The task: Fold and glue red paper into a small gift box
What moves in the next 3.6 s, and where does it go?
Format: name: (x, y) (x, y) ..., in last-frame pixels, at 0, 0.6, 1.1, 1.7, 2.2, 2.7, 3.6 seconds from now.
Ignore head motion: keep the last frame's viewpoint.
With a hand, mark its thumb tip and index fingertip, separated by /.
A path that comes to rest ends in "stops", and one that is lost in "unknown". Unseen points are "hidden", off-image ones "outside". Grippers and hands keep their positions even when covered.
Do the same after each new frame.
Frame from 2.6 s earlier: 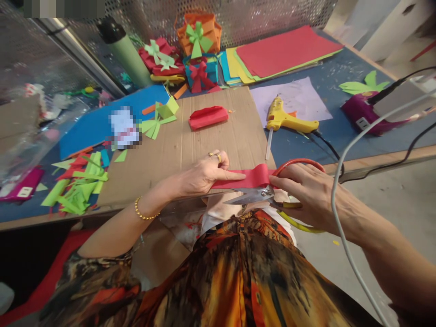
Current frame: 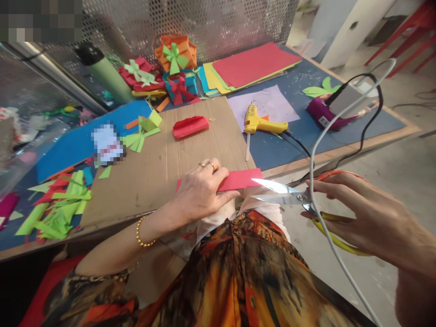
scissors with red and yellow handles: (301, 197) (303, 198) (301, 200) (302, 199) (274, 196) (246, 196) (231, 197)
left hand: (238, 191)/(224, 180) (239, 190)/(223, 178) (236, 182)/(224, 178) (222, 175)/(222, 175) (221, 176)/(218, 177) (192, 182)/(202, 185) (190, 183)/(206, 184)
right hand: (319, 200)/(307, 189) (317, 200)/(307, 189) (315, 203)/(306, 191) (320, 201)/(307, 189) (284, 200)/(278, 188) (254, 198)/(254, 188) (242, 198)/(239, 186)

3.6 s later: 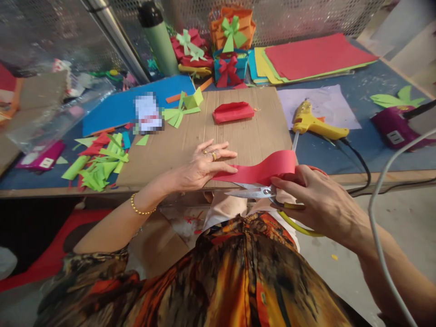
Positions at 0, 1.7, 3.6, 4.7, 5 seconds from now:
scissors with red and yellow handles: (268, 193) hidden (276, 73) stops
red paper strip: (251, 174) (240, 176) (235, 149) (240, 109) (241, 119)
red paper strip: hidden hidden hidden (145, 136) (125, 137)
left hand: (221, 169)/(235, 174) (212, 167)/(237, 177) (221, 145)/(219, 150) (144, 125)/(145, 121) (236, 121)/(232, 117)

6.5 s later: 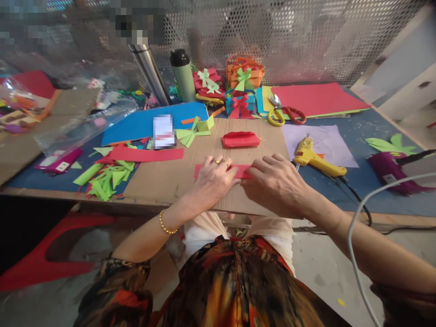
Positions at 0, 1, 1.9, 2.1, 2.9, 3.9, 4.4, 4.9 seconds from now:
red paper strip: (240, 172) (243, 168) (232, 183) (233, 183) (234, 182) (239, 182) stops
left hand: (239, 178)/(232, 173) (238, 171)/(233, 171) (212, 180)/(212, 178) (213, 180)/(212, 181) (214, 174)/(214, 183) (219, 184)/(227, 177) (218, 186)/(232, 178) (232, 184)/(226, 185)
right hand: (248, 178)/(254, 183) (252, 169)/(254, 172) (256, 177)/(257, 176) (255, 176)/(257, 175) (259, 176)/(257, 182) (261, 185)/(262, 189) (257, 187)/(249, 182) (257, 187)/(250, 183)

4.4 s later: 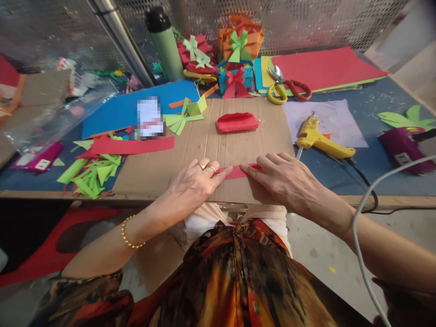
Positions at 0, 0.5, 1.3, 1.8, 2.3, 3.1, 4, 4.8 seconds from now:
red paper strip: (236, 172) (237, 171) (247, 171) (246, 172) (239, 170) (227, 173) stops
left hand: (214, 176)/(229, 167) (228, 173)/(223, 174) (232, 168)/(251, 161) (230, 168)/(252, 160) (230, 165)/(243, 159) (199, 173)/(197, 173) (195, 170)/(195, 176) (201, 169)/(197, 174)
right hand: (255, 175)/(247, 169) (255, 175)/(248, 170) (272, 179)/(259, 162) (261, 189)/(255, 162) (259, 160)/(253, 164) (259, 161)/(260, 164) stops

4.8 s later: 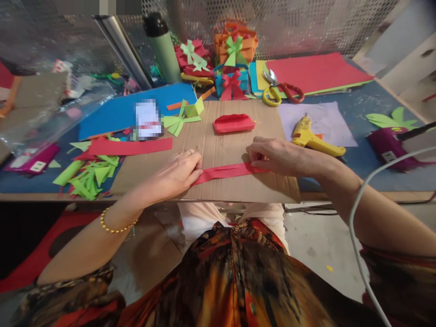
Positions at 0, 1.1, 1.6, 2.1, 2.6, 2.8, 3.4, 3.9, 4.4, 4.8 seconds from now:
red paper strip: (227, 171) (228, 171) (229, 172) (229, 172) (231, 172) (232, 173) (233, 173) (234, 174) (238, 172) (233, 172)
left hand: (199, 170)/(195, 174) (200, 171)/(208, 171) (203, 172)/(208, 173) (202, 178)/(209, 175) (201, 180)/(208, 175) (203, 180)/(219, 169) (206, 178)/(224, 170) (204, 178)/(223, 170) (222, 177)/(241, 169) (218, 177)/(242, 169)
right hand: (252, 162)/(256, 164) (250, 170)/(249, 171) (245, 173)/(254, 177) (250, 172)/(255, 177) (255, 174)/(258, 179) (255, 176)/(257, 180) (260, 171)/(263, 179) (264, 178)/(263, 184) (268, 190)/(260, 172) (282, 190)/(265, 179)

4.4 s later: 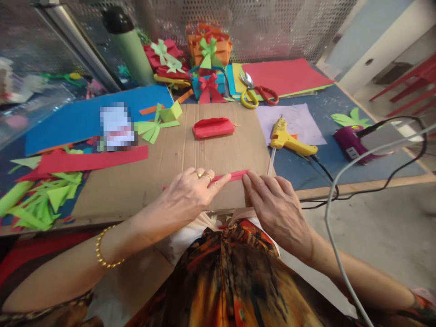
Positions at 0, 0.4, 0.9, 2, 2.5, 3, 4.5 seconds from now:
red paper strip: (222, 178) (217, 178) (218, 178) (203, 186) (202, 186) (205, 184) (198, 181)
left hand: (206, 185)/(225, 174) (202, 185)/(226, 174) (202, 186)/(225, 172) (173, 212)/(179, 190) (176, 193)/(181, 184) (180, 189)/(183, 188) (214, 212)/(203, 176)
right hand: (253, 194)/(244, 176) (266, 193)/(249, 183) (251, 186)/(242, 174) (225, 213)/(226, 173) (226, 211)/(227, 174) (226, 211)/(228, 176) (202, 217)/(209, 176)

